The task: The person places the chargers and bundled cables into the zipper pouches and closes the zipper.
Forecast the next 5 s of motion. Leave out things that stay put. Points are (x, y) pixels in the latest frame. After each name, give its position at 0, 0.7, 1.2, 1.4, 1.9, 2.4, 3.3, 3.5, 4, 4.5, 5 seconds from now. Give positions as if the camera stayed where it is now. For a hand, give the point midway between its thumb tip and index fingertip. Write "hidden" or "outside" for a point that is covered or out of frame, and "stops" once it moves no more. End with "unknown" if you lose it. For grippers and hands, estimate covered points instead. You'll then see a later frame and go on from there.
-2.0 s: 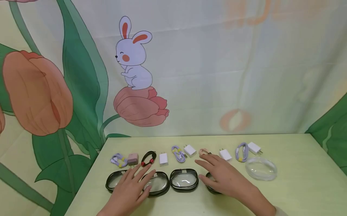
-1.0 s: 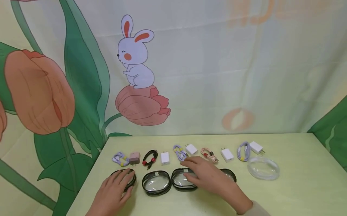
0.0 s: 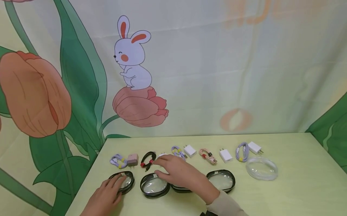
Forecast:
clear zipper pouch with black trim: (122, 182) (120, 186) (119, 187) (119, 189) (111, 192) (109, 192) (110, 190) (111, 189) (117, 186) (120, 184) (122, 182)
bundled purple cable with yellow ties: (118, 161) (118, 161) (118, 161) (118, 161) (115, 160) (115, 161) (112, 162) (113, 157) (118, 153) (124, 154) (128, 163)
left hand: (126, 178) (125, 177) (127, 177) (124, 180) (117, 176) (118, 178) (117, 177) (118, 176) (123, 174) (125, 171) (125, 168)
right hand: (153, 161) (137, 157) (130, 156) (126, 156) (120, 154) (120, 159) (120, 159) (120, 155) (124, 151) (130, 149) (134, 158)

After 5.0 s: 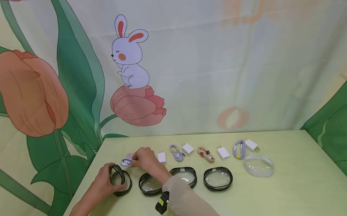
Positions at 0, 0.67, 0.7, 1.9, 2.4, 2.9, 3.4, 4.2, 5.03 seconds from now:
bundled purple cable with yellow ties: (126, 162) (125, 177) (125, 177) (120, 177) (120, 178) (123, 180) stops
right hand: (132, 157) (130, 171) (131, 171) (124, 169) (126, 172) (126, 161) (132, 153) (128, 156) (128, 156)

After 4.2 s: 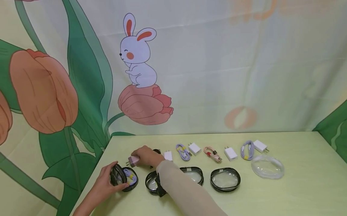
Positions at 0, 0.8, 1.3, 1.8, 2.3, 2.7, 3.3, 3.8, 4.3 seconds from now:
pink charger: (133, 160) (133, 159) (134, 161) (135, 163) (132, 167) (130, 168) (129, 172) stops
left hand: (125, 165) (126, 165) (127, 163) (128, 163) (127, 163) (128, 163) (128, 164) (129, 163) (133, 165)
right hand: (135, 154) (135, 154) (136, 156) (138, 159) (135, 162) (132, 163) (131, 167) (131, 167) (138, 154)

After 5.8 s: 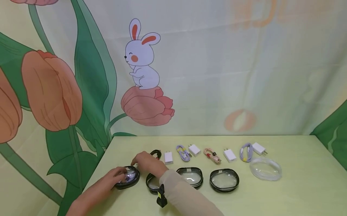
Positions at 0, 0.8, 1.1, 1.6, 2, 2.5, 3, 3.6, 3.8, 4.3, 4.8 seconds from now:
left hand: (128, 173) (127, 173) (127, 173) (126, 174) (128, 175) (128, 172) (130, 168) stops
right hand: (136, 160) (136, 165) (137, 165) (136, 168) (136, 167) (137, 171) (138, 167) (137, 169) (137, 164) (139, 164) (139, 169)

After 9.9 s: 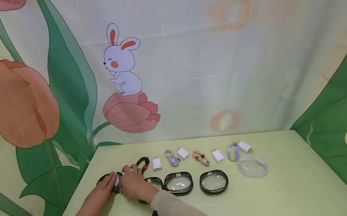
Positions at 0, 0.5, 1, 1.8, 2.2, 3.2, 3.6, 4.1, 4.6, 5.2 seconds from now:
clear zipper pouch with black trim: (151, 188) (151, 188) (151, 188) (151, 188) (151, 189) (149, 188) (150, 189) (149, 191) (147, 192) (143, 195)
left hand: (119, 175) (115, 172) (116, 175) (133, 175) (148, 181) (153, 181) (155, 182) (155, 180) (152, 182) (149, 184)
right hand: (123, 181) (121, 180) (125, 176) (154, 152) (159, 154) (158, 156) (158, 154) (155, 157) (149, 154) (142, 158)

